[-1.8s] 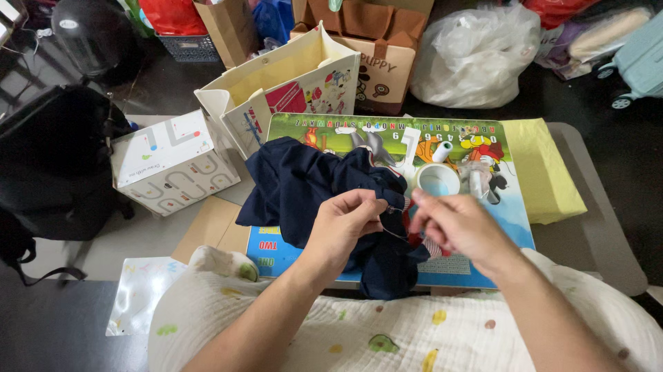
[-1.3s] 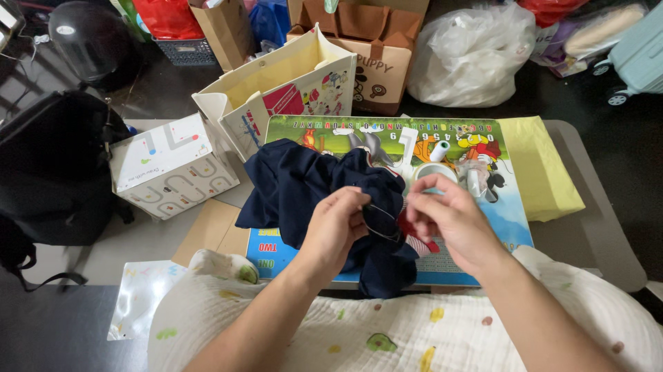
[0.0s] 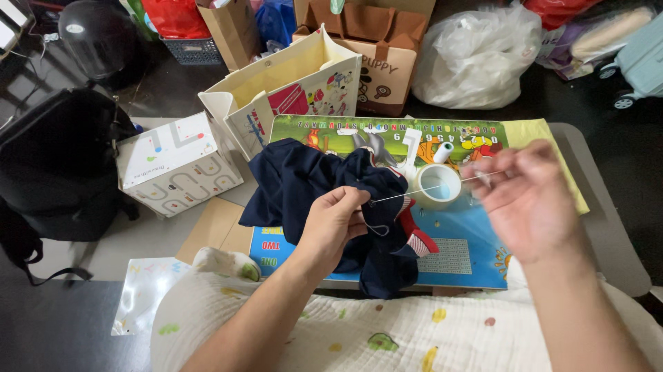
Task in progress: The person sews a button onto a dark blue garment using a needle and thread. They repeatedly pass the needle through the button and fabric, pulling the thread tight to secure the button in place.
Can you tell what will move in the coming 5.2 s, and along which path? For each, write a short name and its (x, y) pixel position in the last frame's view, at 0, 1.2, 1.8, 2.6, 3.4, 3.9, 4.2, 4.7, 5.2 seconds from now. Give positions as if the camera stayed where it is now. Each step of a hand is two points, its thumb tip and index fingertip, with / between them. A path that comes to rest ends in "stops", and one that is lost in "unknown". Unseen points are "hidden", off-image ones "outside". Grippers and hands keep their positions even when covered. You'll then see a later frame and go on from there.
sewing needle with white thread: (495, 173) outside (397, 199) (408, 200) (401, 204) (397, 205) (392, 207) stops
left hand: (363, 192)/(363, 202) (360, 187)/(366, 196) (380, 203)/(385, 197) (387, 207)/(391, 203) (389, 211)/(390, 199) (394, 213)/(389, 197) (392, 214)/(384, 198) (392, 216)/(385, 198) (394, 221)/(390, 198)
right hand: (523, 157)/(526, 164) outside (411, 209)/(416, 200) (421, 214)/(424, 206) (413, 214)/(418, 209) (399, 217)/(409, 208) (395, 219)/(407, 213) (395, 218)/(404, 214) (393, 213)/(401, 203)

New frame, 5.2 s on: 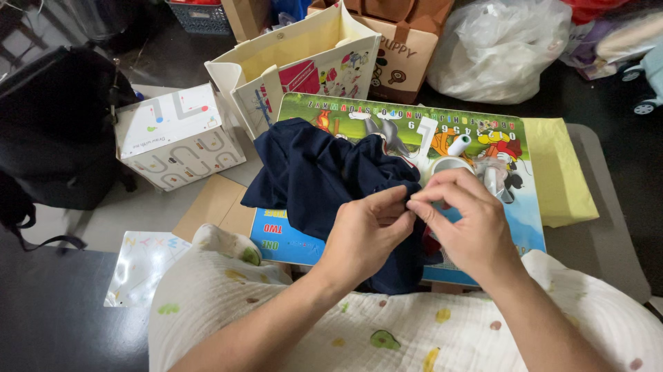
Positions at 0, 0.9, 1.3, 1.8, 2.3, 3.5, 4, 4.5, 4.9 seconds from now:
dark blue garment with button: (336, 191) (348, 192) (350, 194) (350, 194) (360, 196) (356, 197) (350, 196) stops
sewing needle with white thread: (409, 200) hidden hidden (423, 198) (629, 152) hidden (422, 204) stops
left hand: (412, 215)/(408, 190) (416, 223)/(415, 194) (407, 197)/(412, 198) (415, 200)/(413, 206) (420, 208)/(411, 210) (405, 188)/(408, 197) (399, 191)/(400, 201) (412, 209)/(407, 209) (410, 205)/(410, 209)
right hand: (412, 207)/(422, 197) (452, 191)/(443, 193) (458, 183)/(463, 172) (428, 200)/(436, 194) (641, 139)/(627, 144) (481, 188)/(478, 186) (424, 211)/(434, 194) (431, 203)/(429, 207) (434, 199)/(434, 202)

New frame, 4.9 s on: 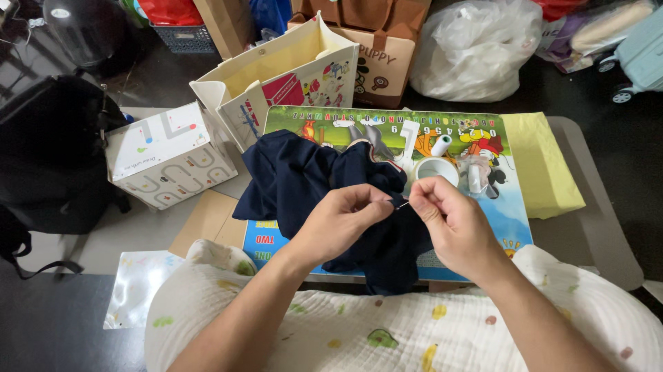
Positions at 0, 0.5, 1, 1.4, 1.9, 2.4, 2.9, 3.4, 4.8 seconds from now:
left hand: (390, 206)/(391, 210) (383, 198)/(387, 208) (383, 198)/(386, 208) (385, 203)/(387, 210) (388, 206)/(389, 210) (392, 209)/(382, 200) (400, 221)/(398, 206) (393, 230)/(396, 207) (386, 224)/(396, 199)
right hand: (413, 199)/(414, 202) (440, 190)/(438, 187) (421, 206)/(424, 201) (414, 217)/(418, 217) (414, 214)/(419, 214) (405, 217)/(420, 215) (411, 220)/(433, 228) (408, 220)/(428, 225) (409, 214)/(408, 211)

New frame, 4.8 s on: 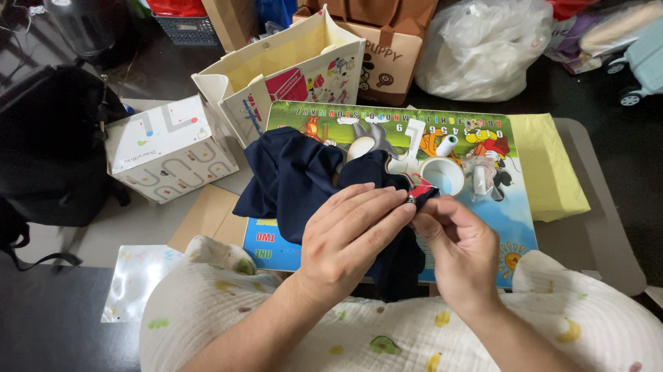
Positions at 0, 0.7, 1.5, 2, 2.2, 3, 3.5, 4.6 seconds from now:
left hand: (396, 227)/(409, 202) (397, 210)/(397, 196) (402, 225)/(407, 203) (399, 227)/(406, 203) (402, 223)/(406, 199) (401, 223)/(406, 203) (407, 211)/(403, 183) (404, 214)/(398, 191)
right hand: (418, 216)/(416, 212) (411, 220)/(407, 213) (413, 213)/(409, 207) (412, 212)/(409, 208) (414, 211)/(409, 206) (410, 211)/(404, 210) (414, 208)/(408, 201) (412, 208)/(409, 201)

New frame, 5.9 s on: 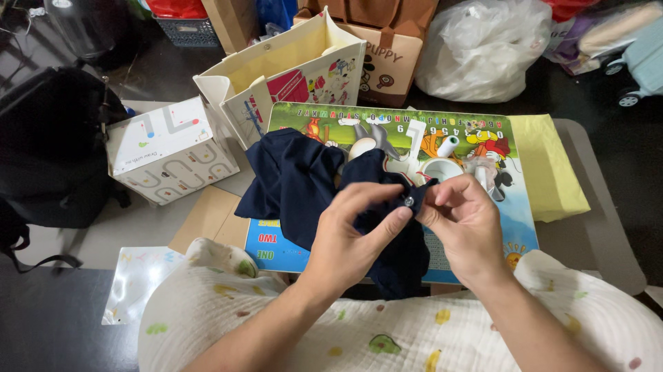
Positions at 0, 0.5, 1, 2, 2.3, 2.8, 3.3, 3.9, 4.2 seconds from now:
dark blue garment with button: (335, 198) (336, 200) (335, 202) (332, 202) (334, 201) (340, 203) (348, 204) (343, 202) (332, 202)
sewing needle with white thread: hidden hidden (401, 210) (466, 178) (562, 149) hidden hidden (410, 213) (404, 202)
left hand: (401, 216)/(393, 196) (378, 193)/(386, 204) (374, 192)/(371, 204) (369, 190)/(373, 198) (372, 194)/(366, 202) (367, 201)/(370, 201) (389, 206)/(384, 211) (397, 207)/(395, 202) (387, 200)/(383, 190)
right hand: (419, 206)/(440, 201) (400, 208)/(405, 189) (409, 210)/(412, 197) (492, 156)/(483, 160) (587, 126)/(567, 133) outside/(657, 179) (471, 195)/(474, 183) (417, 220)/(418, 219) (422, 208)/(410, 211)

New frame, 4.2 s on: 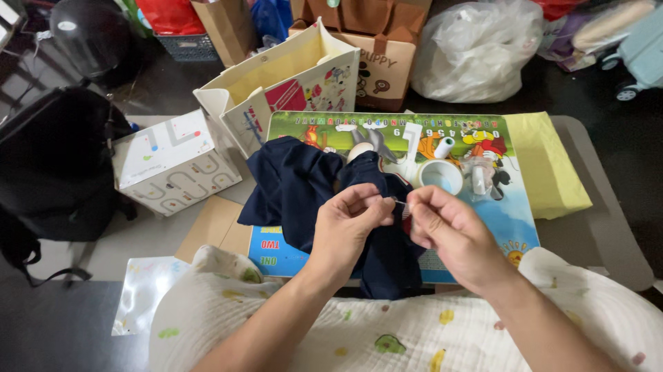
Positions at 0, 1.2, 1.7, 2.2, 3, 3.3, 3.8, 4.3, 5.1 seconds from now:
sewing needle with white thread: (400, 203) hidden hidden (414, 193) (407, 197) (406, 198) (405, 204) (401, 206) (393, 211)
left hand: (383, 201)/(380, 192) (388, 208)/(395, 203) (384, 202)/(396, 203) (389, 205)/(397, 202) (390, 206)/(399, 204) (390, 206)/(398, 202) (392, 208)/(399, 202) (391, 208)/(393, 202) (388, 212)/(384, 209)
right hand: (417, 208)/(406, 211) (431, 190)/(423, 185) (431, 199)/(429, 188) (429, 203)/(434, 194) (421, 209)/(429, 201) (421, 211)/(428, 203) (415, 215)/(425, 211) (411, 216)/(421, 212) (400, 219)/(411, 217)

